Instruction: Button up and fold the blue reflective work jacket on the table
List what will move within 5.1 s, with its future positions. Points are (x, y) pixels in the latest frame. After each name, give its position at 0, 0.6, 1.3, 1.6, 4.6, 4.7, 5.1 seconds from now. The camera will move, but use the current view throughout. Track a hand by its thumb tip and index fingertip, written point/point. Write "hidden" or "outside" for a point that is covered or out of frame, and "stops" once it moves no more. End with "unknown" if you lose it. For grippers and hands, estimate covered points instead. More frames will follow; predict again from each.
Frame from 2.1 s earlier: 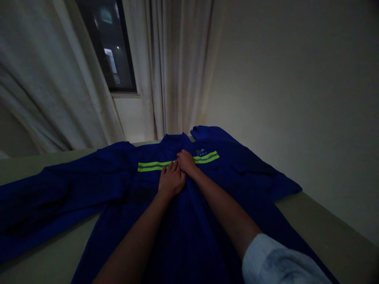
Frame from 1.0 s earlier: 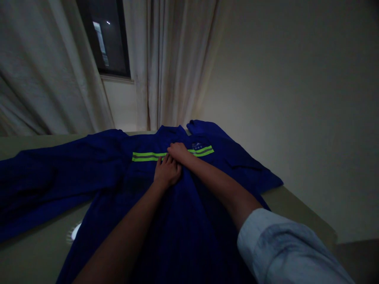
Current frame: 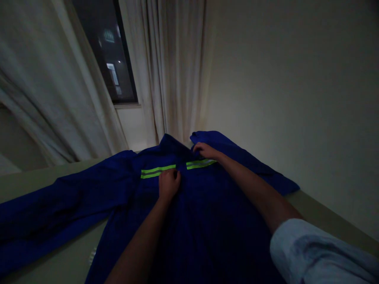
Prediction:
blue reflective work jacket: (187, 213) (193, 215) (192, 220) (190, 219) (186, 232) stops
blue reflective work jacket: (59, 207) (59, 207) (59, 207) (59, 207) hidden hidden (42, 215)
left hand: (178, 171)/(178, 173) (181, 174)/(178, 171) (159, 167)/(163, 163) (153, 161)/(156, 160) unknown
right hand: (199, 152)/(193, 151) (255, 162)/(269, 163) (202, 178)/(195, 175) (205, 176)/(205, 165) (204, 173)/(202, 170) stops

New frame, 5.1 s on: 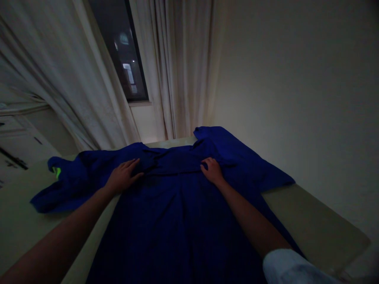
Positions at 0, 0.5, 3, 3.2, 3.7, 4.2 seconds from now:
blue reflective work jacket: (181, 209) (186, 207) (174, 183) (173, 184) (188, 249) (205, 244)
left hand: (141, 172)/(138, 165) (169, 130)/(164, 122) (132, 193)/(125, 190) unknown
right hand: (202, 165)/(201, 163) (201, 162)/(199, 160) (229, 187)/(218, 175) (226, 183)/(219, 180) (266, 220)/(268, 211) (290, 222)/(284, 218)

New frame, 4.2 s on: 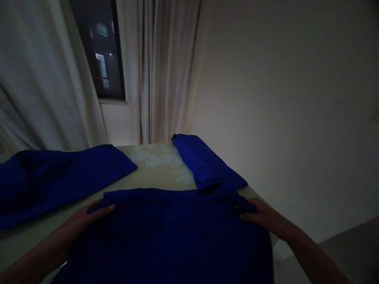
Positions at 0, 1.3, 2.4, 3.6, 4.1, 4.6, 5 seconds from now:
blue reflective work jacket: (175, 235) (203, 160) stops
blue reflective work jacket: (53, 181) (80, 215) hidden (137, 227) (143, 231) (143, 230) (144, 234)
left hand: (117, 205)/(114, 203) (135, 209)/(144, 199) unknown
right hand: (240, 213)/(238, 211) (185, 179)/(178, 186) (233, 187)/(221, 186) (182, 149)/(185, 157) (223, 164)/(231, 160) (158, 182)/(157, 174) (157, 180)/(153, 173)

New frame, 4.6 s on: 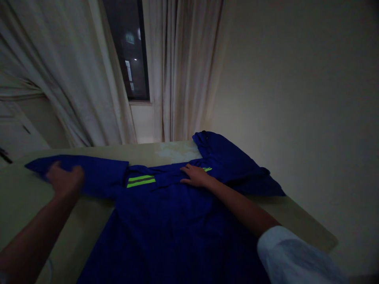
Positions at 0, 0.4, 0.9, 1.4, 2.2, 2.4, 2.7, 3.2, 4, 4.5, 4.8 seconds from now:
blue reflective work jacket: (175, 221) (179, 224) (178, 219) (175, 210) (177, 222) (175, 224) (174, 219) (170, 224) (170, 209) (172, 213) (171, 216)
left hand: (98, 163)/(99, 161) (150, 190)/(152, 190) (160, 205)/(162, 194) (168, 186)/(165, 173) (164, 212)/(165, 196) (167, 219)/(172, 211) outside/(180, 268) outside/(185, 282) outside/(190, 271) unknown
right hand: (184, 178)/(182, 171) (183, 176)/(179, 170) (183, 156)/(181, 150) (176, 188)/(179, 172) (199, 211)/(210, 220) (190, 254)/(188, 238) (202, 283)/(193, 278) (183, 228)/(184, 221) (173, 159)/(173, 160) (174, 167)/(174, 168) (176, 175)/(176, 176)

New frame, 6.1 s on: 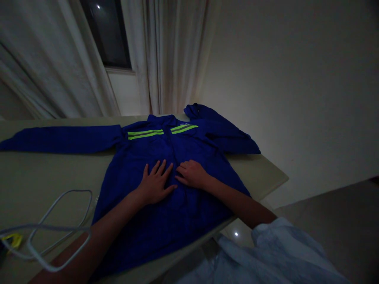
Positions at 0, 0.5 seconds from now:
right hand: (176, 176)/(178, 172) (184, 180)/(183, 181)

